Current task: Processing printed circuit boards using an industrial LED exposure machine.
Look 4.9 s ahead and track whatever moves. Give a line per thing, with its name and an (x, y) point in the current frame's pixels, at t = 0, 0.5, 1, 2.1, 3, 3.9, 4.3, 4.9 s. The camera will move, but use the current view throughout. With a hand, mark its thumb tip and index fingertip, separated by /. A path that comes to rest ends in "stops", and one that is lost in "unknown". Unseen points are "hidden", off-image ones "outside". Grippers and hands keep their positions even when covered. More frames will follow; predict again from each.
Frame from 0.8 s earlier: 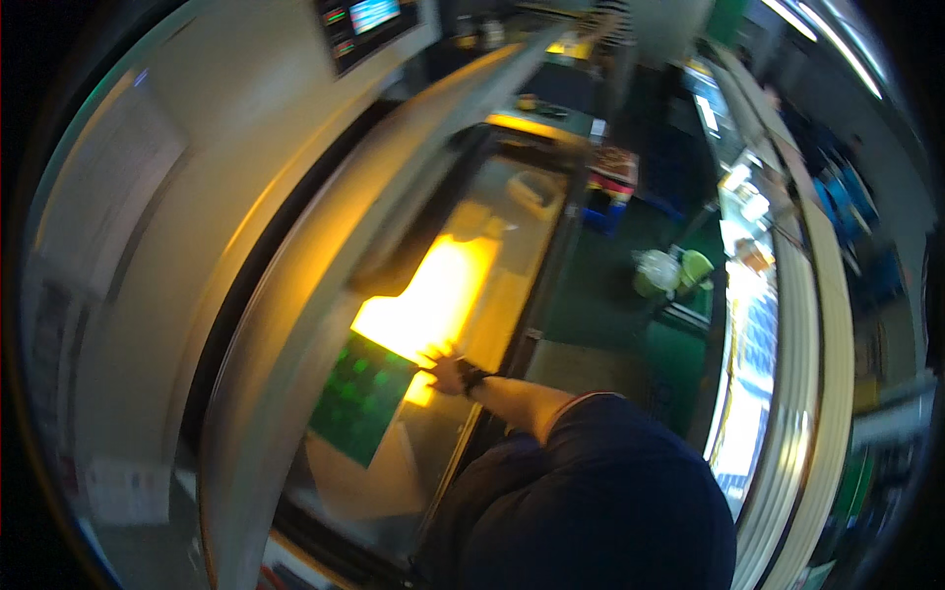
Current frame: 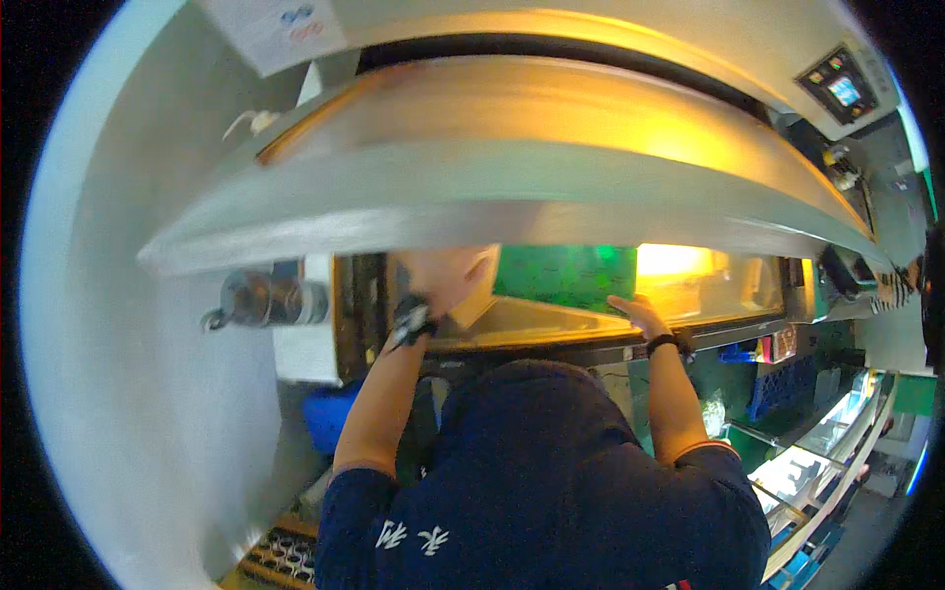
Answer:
large green circuit board: (565, 274) (592, 316) (661, 472) outside hidden hidden hidden hidden
small green circuit board: hidden hidden outside outside (548, 247) (530, 193) stops
metal-framed transparent exposure machine lid: (532, 170) (532, 170) (532, 170) (532, 170) (532, 170) (532, 170) (625, 175) (584, 226)
left hand: (482, 269)/(477, 258) (538, 285)/(526, 301) (511, 357)/(508, 367) (582, 403)/(578, 407) (436, 393)/(441, 387) (423, 428)/(418, 415) (421, 417)/(417, 402) (486, 380)/(483, 363)
right hand: (612, 302)/(616, 303) (613, 396)/(606, 394) (599, 526)/(594, 515) outside (548, 290)/(552, 258) (696, 300)/(734, 281) (797, 274)/(818, 255) (627, 385)/(639, 378)

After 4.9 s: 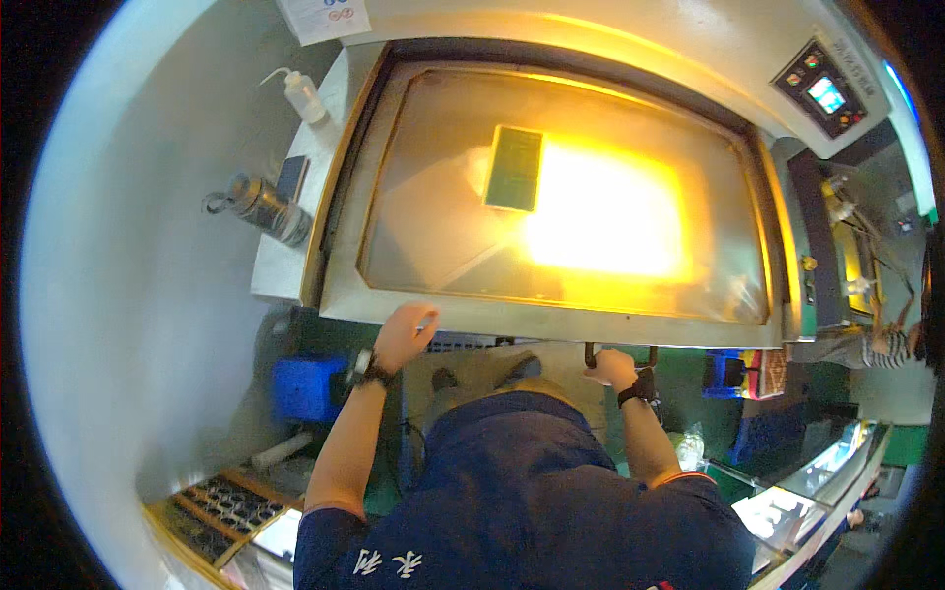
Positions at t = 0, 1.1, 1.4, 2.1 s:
metal-framed transparent exposure machine lid: (554, 199) (565, 230) (573, 237) (549, 204)
yellow film sheet: (608, 291) (608, 291) (632, 286) (616, 393)
left hand: (435, 324)/(436, 309) (493, 331)/(495, 300) (491, 331)/(498, 298) (504, 316)/(508, 288)
right hand: (588, 374)/(603, 370) (647, 347)/(653, 340) (637, 360)/(643, 356) (601, 456)/(603, 453)

